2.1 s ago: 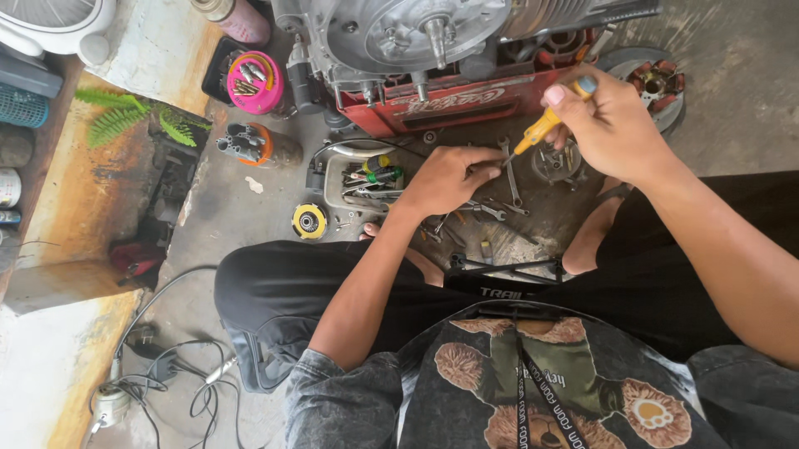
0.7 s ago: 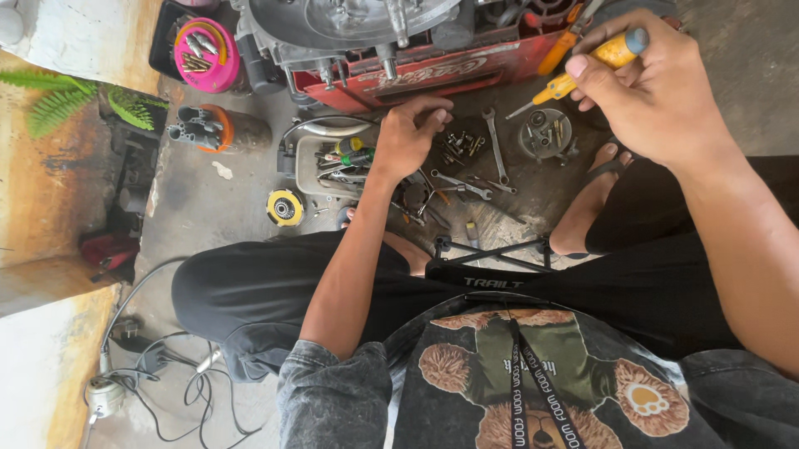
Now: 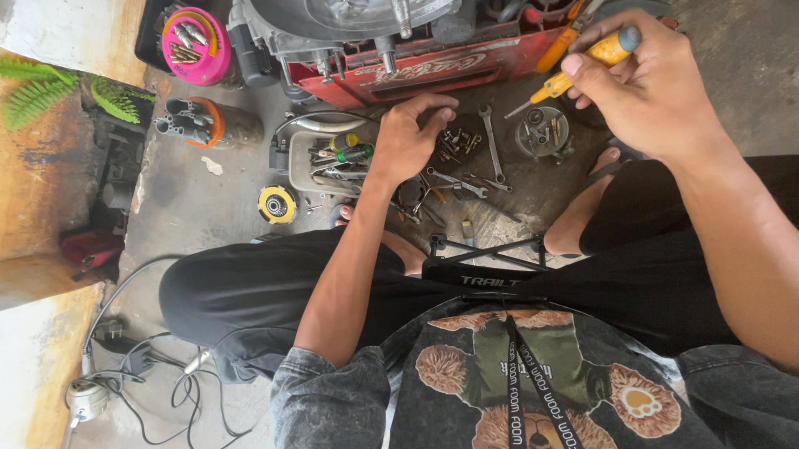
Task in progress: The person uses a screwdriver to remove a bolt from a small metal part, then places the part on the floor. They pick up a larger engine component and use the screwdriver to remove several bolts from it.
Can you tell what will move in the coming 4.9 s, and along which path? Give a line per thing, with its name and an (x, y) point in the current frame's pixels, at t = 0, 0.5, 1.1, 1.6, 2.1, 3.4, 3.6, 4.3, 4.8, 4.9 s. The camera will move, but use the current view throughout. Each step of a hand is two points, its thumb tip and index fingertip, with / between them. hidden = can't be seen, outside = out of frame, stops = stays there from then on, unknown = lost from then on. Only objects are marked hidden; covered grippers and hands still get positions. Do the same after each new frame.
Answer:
yellow screwdriver: (573, 76) (574, 76) (535, 96) (512, 114) (415, 137) (353, 127) (458, 113) (672, 63) (606, 96) (603, 106)
grey metal carburetor body: (186, 121) (186, 121) (186, 121) (186, 121) (186, 121) (288, 147) (355, 148) (465, 131) (494, 115) (493, 113)
left hand: (449, 112)/(457, 105) (451, 111)/(458, 106) (414, 113)/(422, 107) (231, 124)/(249, 128) (198, 128)/(125, 117) (304, 172)/(267, 123) (372, 178)/(336, 126) (481, 159)/(448, 111) (507, 141)/(478, 94) (507, 139)/(477, 92)
right hand: (566, 60)/(581, 48) (569, 61)/(581, 49) (527, 96)/(531, 85) (500, 121)/(503, 107) (402, 145)/(402, 131) (335, 141)/(335, 130) (432, 99)/(435, 110) (676, 19)/(694, 5) (586, 104)/(591, 85) (590, 110)/(588, 94)

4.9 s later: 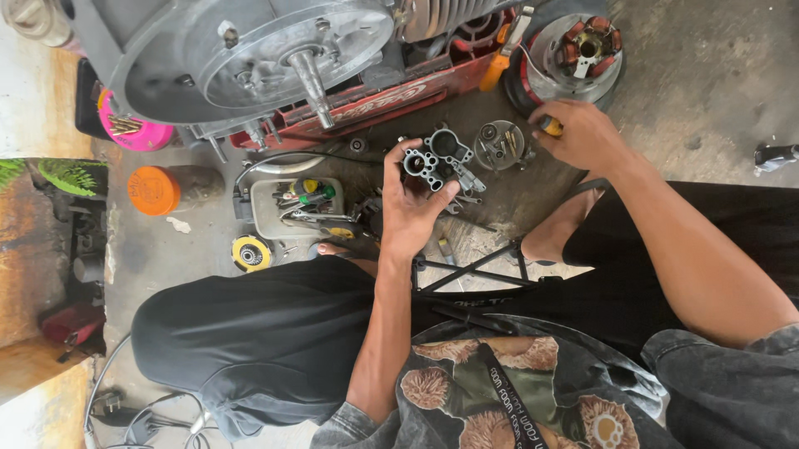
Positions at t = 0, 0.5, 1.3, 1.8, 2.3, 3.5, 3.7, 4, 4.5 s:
yellow screwdriver: (548, 125) (545, 117) (585, 112) (539, 198) (515, 205) (528, 254) (507, 242) (496, 230) (497, 226)
grey metal carburetor body: (437, 162) (436, 166) (445, 168) (441, 172) (439, 179) (463, 197) (453, 192) (446, 191) (443, 189)
left hand: (455, 186)/(418, 142) (450, 192)/(420, 150) (457, 196)/(430, 151) (455, 198)/(425, 154) (454, 208)/(426, 162) (469, 225)/(452, 177) (467, 217)/(442, 172) (460, 212)/(433, 170) (459, 211)/(429, 170)
right hand: (537, 131)/(533, 114) (529, 126)/(524, 109) (572, 94)/(575, 78) (555, 217)/(563, 175) (519, 243)/(542, 199) (534, 281)/(528, 272) (515, 259)/(528, 232) (514, 258)/(519, 207) (521, 250)/(523, 212)

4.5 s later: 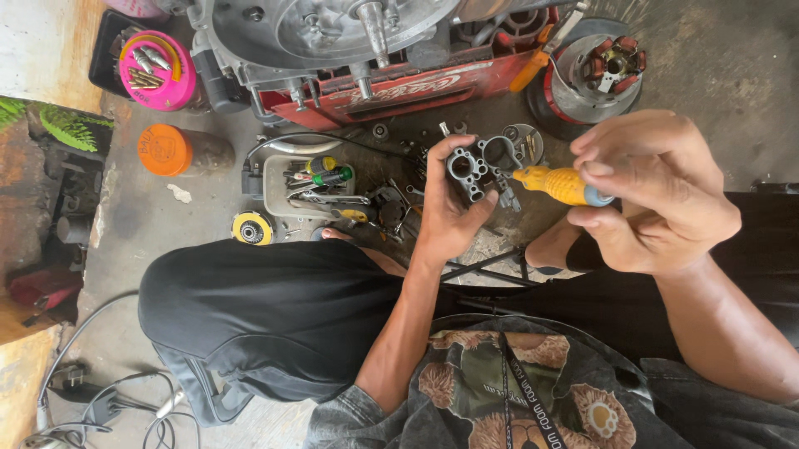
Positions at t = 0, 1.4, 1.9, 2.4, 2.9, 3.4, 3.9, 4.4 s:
yellow screwdriver: (557, 183) (557, 199) (569, 191) (585, 194) (580, 190) (600, 195) (629, 112) (564, 147)
grey metal carburetor body: (479, 167) (474, 165) (477, 167) (487, 169) (490, 172) (488, 162) (453, 157) (478, 157)
left hand: (493, 191)/(471, 144) (486, 186)/(461, 140) (488, 188)/(466, 140) (496, 195)/(478, 143) (498, 196)/(480, 150) (500, 184)/(477, 137) (468, 175)/(438, 132) (488, 180)/(460, 133)
right hand: (580, 208)/(587, 170) (545, 216)/(550, 189) (553, 204)/(542, 187) (556, 201)/(531, 193) (586, 161)/(582, 196) (592, 197)/(579, 211) (617, 89)/(606, 96) (551, 156)/(551, 142)

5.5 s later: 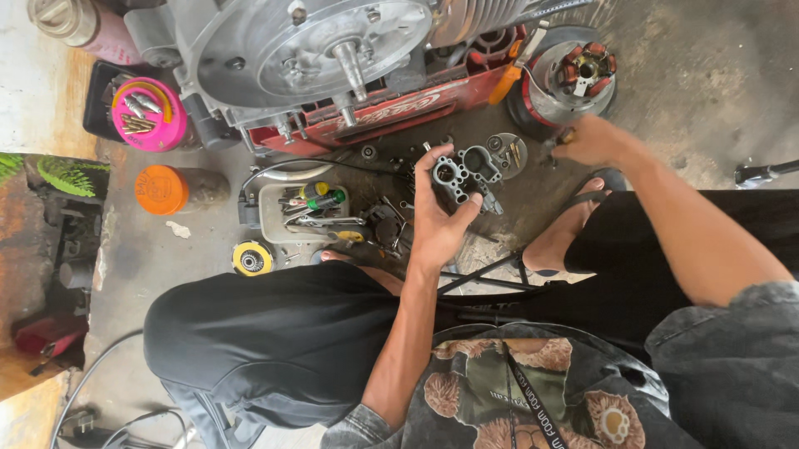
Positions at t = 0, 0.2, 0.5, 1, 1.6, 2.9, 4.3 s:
yellow screwdriver: (569, 136) (587, 119) (593, 153) (585, 175) (568, 184) (537, 196) (536, 193)
grey metal carburetor body: (463, 176) (463, 177) (459, 181) (462, 180) (454, 182) (457, 189) (451, 186)
small round metal cover: (552, 151) (551, 133) (539, 143) (540, 155) (511, 170) (498, 183) (489, 179)
left hand: (475, 197)/(448, 150) (477, 197)/(450, 150) (476, 201)/(444, 151) (486, 202)/(397, 140) (483, 204)/(408, 142) (491, 211)/(421, 146) (491, 219)/(415, 149)
right hand: (548, 150)/(554, 131) (554, 136)/(563, 118) (554, 141)/(578, 154) (558, 161)/(528, 136) (510, 192)/(515, 154) (494, 195)/(496, 158) (489, 189)/(514, 173)

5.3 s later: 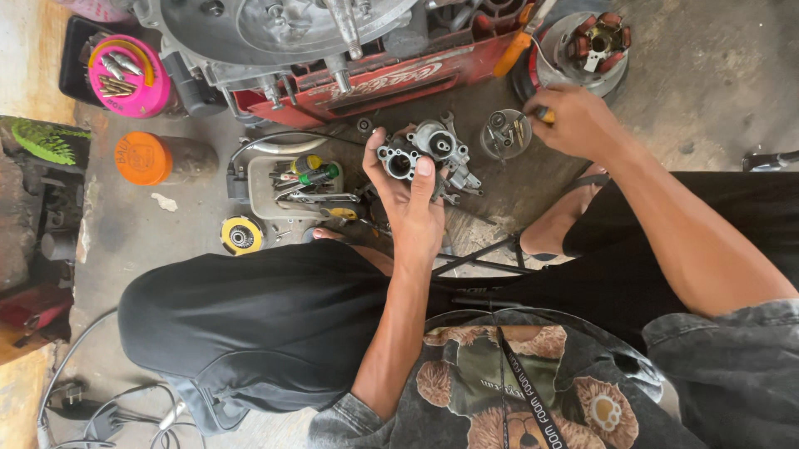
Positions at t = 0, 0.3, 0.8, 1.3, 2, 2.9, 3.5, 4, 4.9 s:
yellow screwdriver: (546, 115) (543, 118) (541, 120) (530, 132) (539, 132) (561, 145) (546, 151) (543, 152) (533, 158)
grey metal carburetor body: (418, 160) (417, 158) (415, 157) (418, 157) (420, 158) (434, 159) stops
small round metal cover: (436, 141) (434, 141) (432, 140) (435, 141) (442, 143) (460, 146) stops
small metal screw: hidden hidden hidden hidden hidden (498, 145) (484, 152) stops
left hand: (425, 162)/(383, 135) (423, 160)/(381, 132) (417, 159)/(380, 133) (420, 159)/(383, 134) (420, 159)/(384, 133) (431, 164)/(402, 131) (432, 162)/(408, 130) (430, 165)/(401, 133) (430, 165)/(399, 133)
right hand: (530, 119)/(527, 112) (531, 125)/(528, 115) (527, 128)/(524, 117) (512, 134)/(513, 131) (508, 137)/(508, 132) (507, 145)/(505, 134) (491, 154)/(491, 146) (488, 153)/(485, 147) (488, 150)/(479, 147)

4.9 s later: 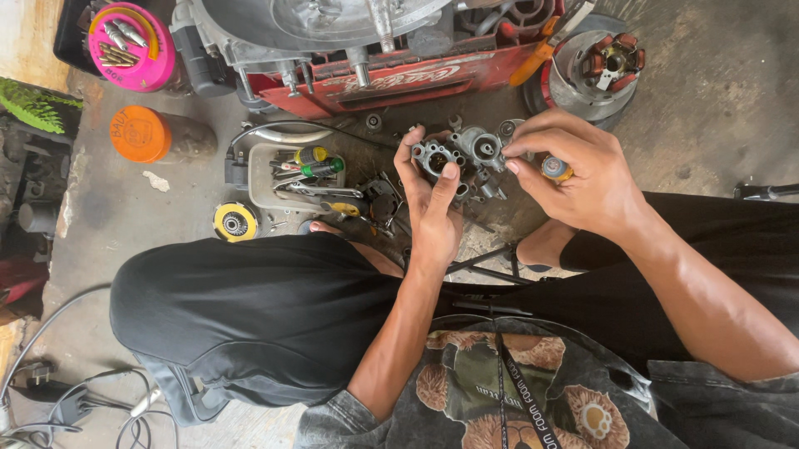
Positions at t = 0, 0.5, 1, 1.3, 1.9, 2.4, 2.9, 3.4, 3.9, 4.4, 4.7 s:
yellow screwdriver: (557, 168) (557, 168) (557, 169) (622, 123) (614, 162) (601, 160) (597, 160) (599, 159) (574, 181) (589, 155) (594, 144)
small round metal cover: (484, 147) (484, 150) (487, 151) (487, 152) (494, 160) stops
small metal screw: (502, 157) (502, 162) (504, 162) (505, 164) (510, 176) (510, 176) (508, 174) stops
left hand: (447, 166)/(417, 131) (445, 168)/(415, 133) (443, 168)/(415, 132) (453, 166)/(425, 125) (485, 167)/(437, 131) (484, 167)/(437, 132) (482, 165)/(436, 132) stops
right hand: (511, 156)/(504, 153) (508, 163)/(507, 152) (507, 162)/(510, 157) (603, 137)/(585, 103) (636, 176)/(707, 132) (606, 182)/(691, 138) (601, 182)/(689, 136) (602, 168)/(692, 134) (569, 194)/(618, 154) (547, 178)/(537, 153) (538, 172)/(525, 145)

